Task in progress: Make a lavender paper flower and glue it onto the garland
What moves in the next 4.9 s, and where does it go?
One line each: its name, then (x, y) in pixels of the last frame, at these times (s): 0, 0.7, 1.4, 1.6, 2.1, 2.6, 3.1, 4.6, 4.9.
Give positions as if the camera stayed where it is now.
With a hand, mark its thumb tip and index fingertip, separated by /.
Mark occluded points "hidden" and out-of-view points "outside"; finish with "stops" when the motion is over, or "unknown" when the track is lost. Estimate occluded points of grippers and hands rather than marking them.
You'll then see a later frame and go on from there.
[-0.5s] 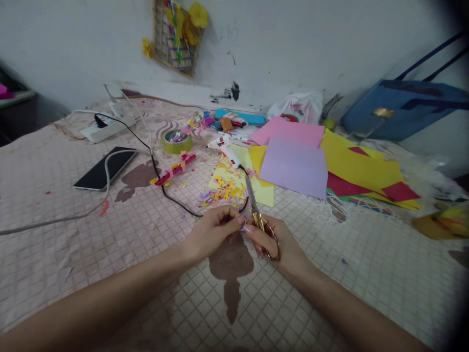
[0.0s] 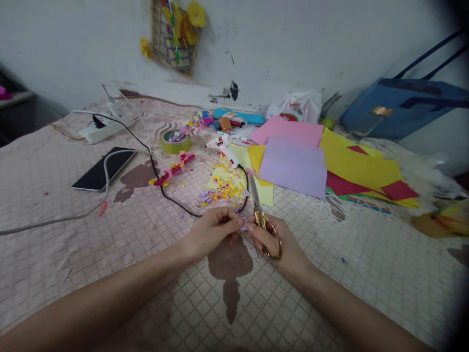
gold-handled scissors: (260, 217) (260, 215) (253, 233) (253, 233) (253, 233) (253, 233) (264, 215) stops
small lavender paper piece: (244, 225) (241, 215) (230, 200) (231, 200) (231, 201) (231, 201) (243, 217) (247, 222) (244, 222)
left hand: (247, 221)/(240, 229) (244, 213)/(238, 222) (234, 199)/(230, 205) (234, 199)/(230, 204) (234, 200)/(230, 205) (233, 200)/(228, 205) (246, 215)/(240, 222) (249, 223)/(244, 225) (247, 221)/(241, 225)
right hand: (247, 224)/(254, 240) (253, 218)/(253, 239) (246, 237)/(251, 254) (245, 236)/(251, 253) (244, 236)/(251, 253) (244, 235)/(255, 255) (247, 225)/(248, 226) (248, 226)/(250, 232) (251, 223)/(253, 234)

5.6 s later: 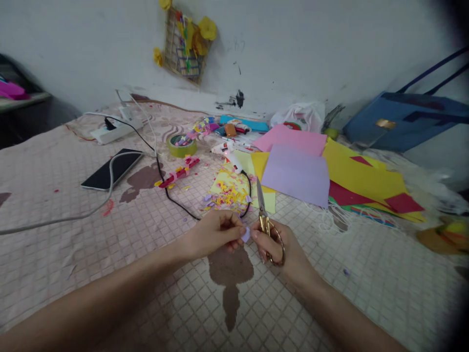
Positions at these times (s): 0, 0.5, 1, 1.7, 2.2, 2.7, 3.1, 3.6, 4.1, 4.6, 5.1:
gold-handled scissors: (265, 221) (264, 220) (266, 221) (255, 237) stops
small lavender paper piece: (246, 234) (246, 232) (245, 223) (234, 204) stops
left hand: (250, 230)/(242, 236) (251, 233)/(244, 236) (249, 223)/(241, 230) (237, 204)/(232, 210) stops
right hand: (250, 232)/(252, 240) (252, 228)/(259, 247) (254, 225)/(257, 240) (249, 241)/(255, 260) (246, 243)/(254, 262) (246, 242)/(254, 262) (246, 241)/(254, 260) (246, 242)/(255, 261) (247, 242)/(257, 261) (246, 244)/(256, 263) (249, 241)/(249, 260)

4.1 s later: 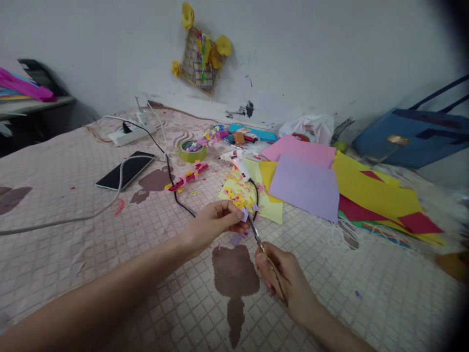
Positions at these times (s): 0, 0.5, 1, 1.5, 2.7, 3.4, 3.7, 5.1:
gold-handled scissors: (262, 249) (261, 250) (263, 249) (262, 249) (274, 245) (280, 239) (279, 238) (262, 247)
small lavender paper piece: (245, 215) (243, 216) (245, 214) (246, 214) (261, 242) (259, 244) (258, 247) (246, 214)
left hand: (247, 214)/(241, 218) (247, 216)/(240, 220) (249, 213)/(241, 218) (247, 214)/(243, 218) (262, 243)/(268, 249) (265, 244)/(256, 250) (265, 246)/(255, 251) (247, 213)/(243, 219)
right hand: (255, 252)/(264, 274) (254, 254)/(263, 276) (258, 252)/(257, 272) (255, 251)/(260, 272) (269, 245)/(264, 259) (264, 244)/(264, 253) (262, 243)/(263, 254) (256, 252)/(259, 272)

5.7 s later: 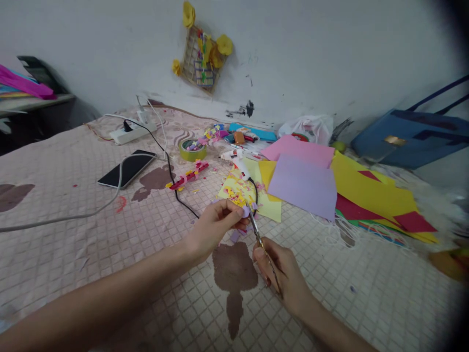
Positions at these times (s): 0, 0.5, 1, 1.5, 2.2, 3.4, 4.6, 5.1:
gold-handled scissors: (262, 244) (262, 244) (262, 244) (262, 244) (261, 244) (276, 230) (285, 222) (287, 220)
small lavender paper piece: (246, 211) (247, 212) (246, 212) (245, 211) (248, 211) (255, 231) (265, 229) (266, 225)
left hand: (247, 211)/(243, 215) (246, 212)/(244, 216) (248, 211)/(243, 216) (248, 211)/(242, 215) (248, 210)/(245, 217) (259, 230)/(251, 234) (247, 222)/(244, 230) (242, 230)/(240, 232)
right hand: (254, 248)/(258, 267) (254, 248)/(258, 267) (255, 248)/(261, 269) (258, 246)/(256, 266) (254, 247)/(260, 269) (267, 234)/(263, 248) (272, 230)/(273, 237) (272, 229)/(273, 234)

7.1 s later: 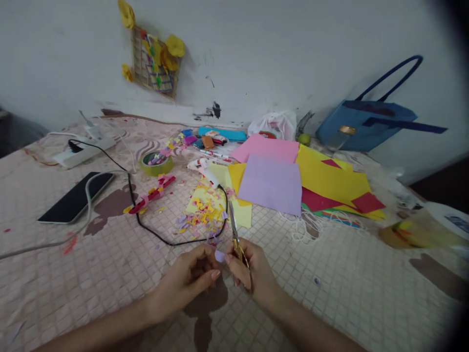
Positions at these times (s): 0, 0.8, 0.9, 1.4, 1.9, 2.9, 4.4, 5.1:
gold-handled scissors: (238, 247) (231, 246) (229, 248) (232, 246) (231, 245) (223, 261) (223, 261) (226, 265)
small lavender paper piece: (220, 256) (214, 259) (214, 261) (216, 257) (211, 248) (197, 232) stops
left hand: (218, 274)/(217, 272) (213, 259)/(212, 265) (215, 260)/(212, 266) (217, 263)/(213, 266) (212, 249)/(209, 254) (197, 232)/(196, 237) stops
right hand: (223, 257)/(228, 264) (218, 253)/(222, 267) (216, 257)/(219, 268) (219, 256)/(222, 263) (226, 248)/(223, 265) (215, 269)/(231, 285) (216, 267)/(230, 283) (219, 271)/(234, 284)

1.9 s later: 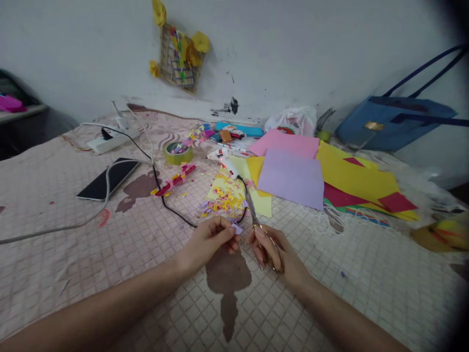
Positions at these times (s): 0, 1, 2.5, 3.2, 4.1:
gold-handled scissors: (258, 227) (250, 242) (249, 243) (251, 247) (253, 246)
small lavender paper piece: (237, 229) (226, 211) stops
left hand: (239, 229)/(235, 235) (226, 211)/(223, 216) (225, 211)/(224, 216) (225, 209)/(224, 216) (227, 213)/(226, 218)
right hand: (253, 228)/(249, 246) (243, 247)/(257, 265) (244, 246)/(256, 264) (244, 252)/(259, 266) (246, 251)/(258, 268)

